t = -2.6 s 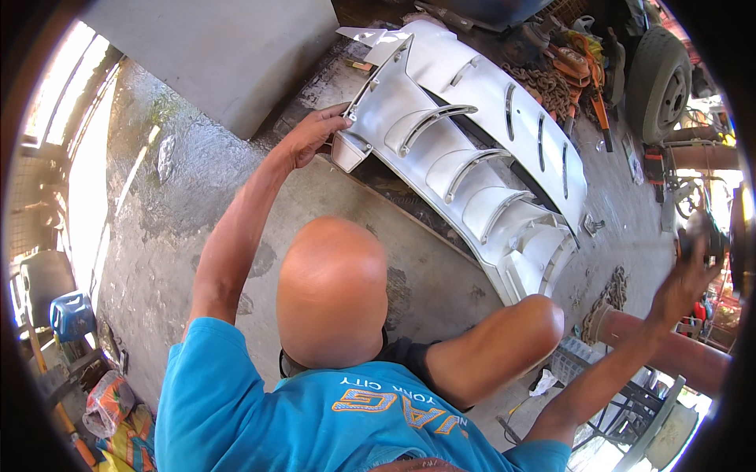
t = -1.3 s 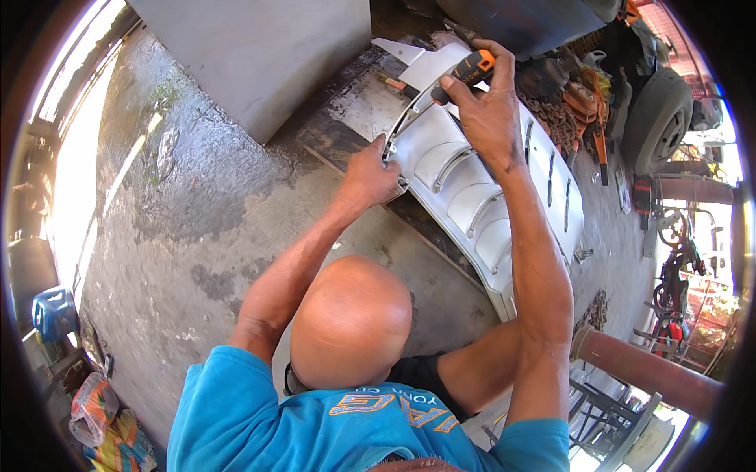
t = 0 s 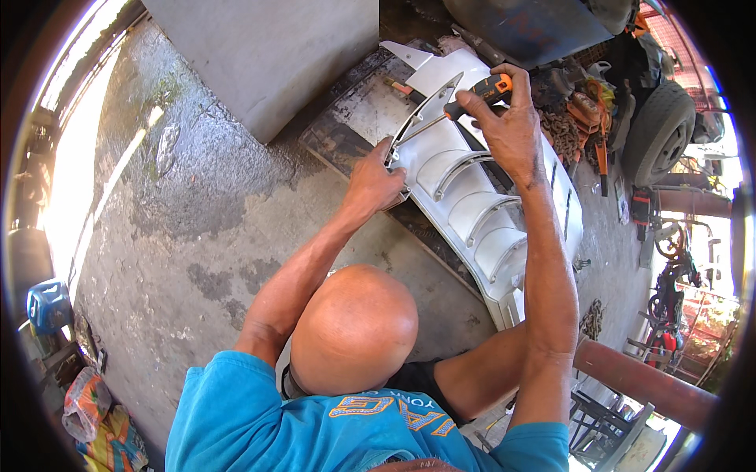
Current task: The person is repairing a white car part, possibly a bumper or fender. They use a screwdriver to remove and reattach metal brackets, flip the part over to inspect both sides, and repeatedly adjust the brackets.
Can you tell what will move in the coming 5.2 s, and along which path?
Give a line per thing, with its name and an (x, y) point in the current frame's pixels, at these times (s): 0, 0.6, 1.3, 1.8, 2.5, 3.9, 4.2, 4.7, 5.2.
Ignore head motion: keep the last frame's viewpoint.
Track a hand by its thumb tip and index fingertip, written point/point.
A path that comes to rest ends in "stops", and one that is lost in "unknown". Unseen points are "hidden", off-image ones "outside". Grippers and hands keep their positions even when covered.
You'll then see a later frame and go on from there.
orange and black screwdriver: (463, 105) (459, 103) (459, 104) (461, 106) (460, 103) (439, 111) (439, 111) (437, 108) (499, 81)
white car panel with curved fins: (470, 208) (469, 208) (468, 207) (471, 209) (472, 209) (480, 223) (484, 223) (486, 227) (501, 220)
left hand: (401, 168)/(386, 141) (392, 167)/(386, 141) (393, 168)/(386, 142) (396, 168)/(389, 142) (397, 170)/(387, 143) (390, 149)/(378, 143) (385, 147)/(375, 142) (384, 146)/(371, 140) (387, 137)/(372, 137)
right hand: (464, 91)/(492, 72) (463, 73)/(480, 87) (474, 81)/(486, 82) (474, 70)/(485, 72) (471, 76)/(481, 67) (436, 90)/(455, 73) (433, 86)/(433, 65) (436, 95)/(439, 81) (515, 61)/(522, 59)

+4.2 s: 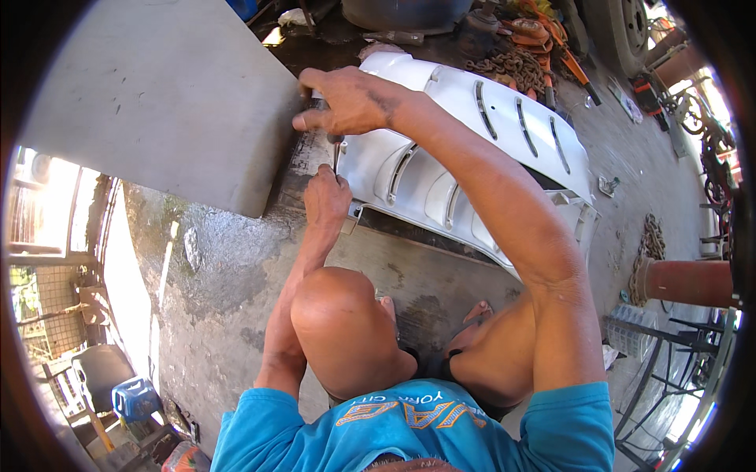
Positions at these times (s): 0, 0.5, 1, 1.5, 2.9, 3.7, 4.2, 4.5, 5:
orange and black screwdriver: (334, 135) (328, 135) (375, 73) (386, 56) (377, 55) (375, 59) (368, 56) stops
white car panel with curved fins: (449, 201) (451, 203) (460, 190) (454, 183) (448, 179) (447, 183) stops
left hand: (338, 179)/(330, 179) (336, 179)/(325, 180) (333, 171)/(323, 177) (323, 120)/(324, 119) (362, 108)/(351, 119) (358, 120)/(347, 120) stops
right hand: (313, 122)/(310, 103) (313, 129)/(321, 112) (369, 49)/(385, 39) (372, 26)/(394, 26) (365, 31)/(387, 24) (359, 30)/(389, 27) (358, 32)/(366, 21) (347, 32)/(364, 24) (354, 32)/(368, 18)

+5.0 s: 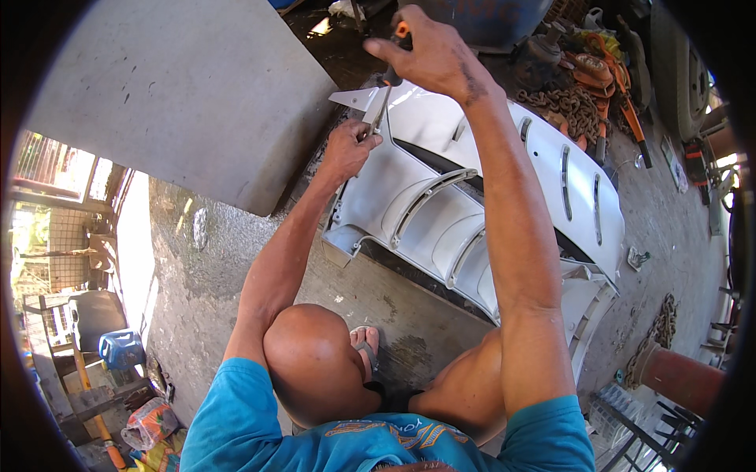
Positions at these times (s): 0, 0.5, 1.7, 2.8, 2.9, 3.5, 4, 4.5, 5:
orange and black screwdriver: (393, 74) hidden hidden hidden (388, 69) (392, 73) (389, 80) (402, 78) (478, 66)
white car panel with curved fins: (454, 240) (467, 245) (512, 266) (450, 257) (457, 249) (466, 246) (468, 242) (472, 241) (481, 242)
left hand: (380, 139)/(370, 134) (379, 134)/(368, 127) (350, 122)/(346, 119) (349, 141)/(338, 133) (372, 139)/(358, 129) (379, 138)/(363, 130) (379, 127)/(368, 122) (384, 123)/(372, 119) (385, 120)/(374, 118)
right hand: (384, 41)/(404, 26) (396, 35)/(419, 27) (345, 41)/(353, 30) (346, 53)/(343, 44) (371, 37)/(381, 17) (399, 45)/(382, 21) (395, 54)/(377, 39) (404, 53)/(398, 30) (497, 28)/(497, 10)

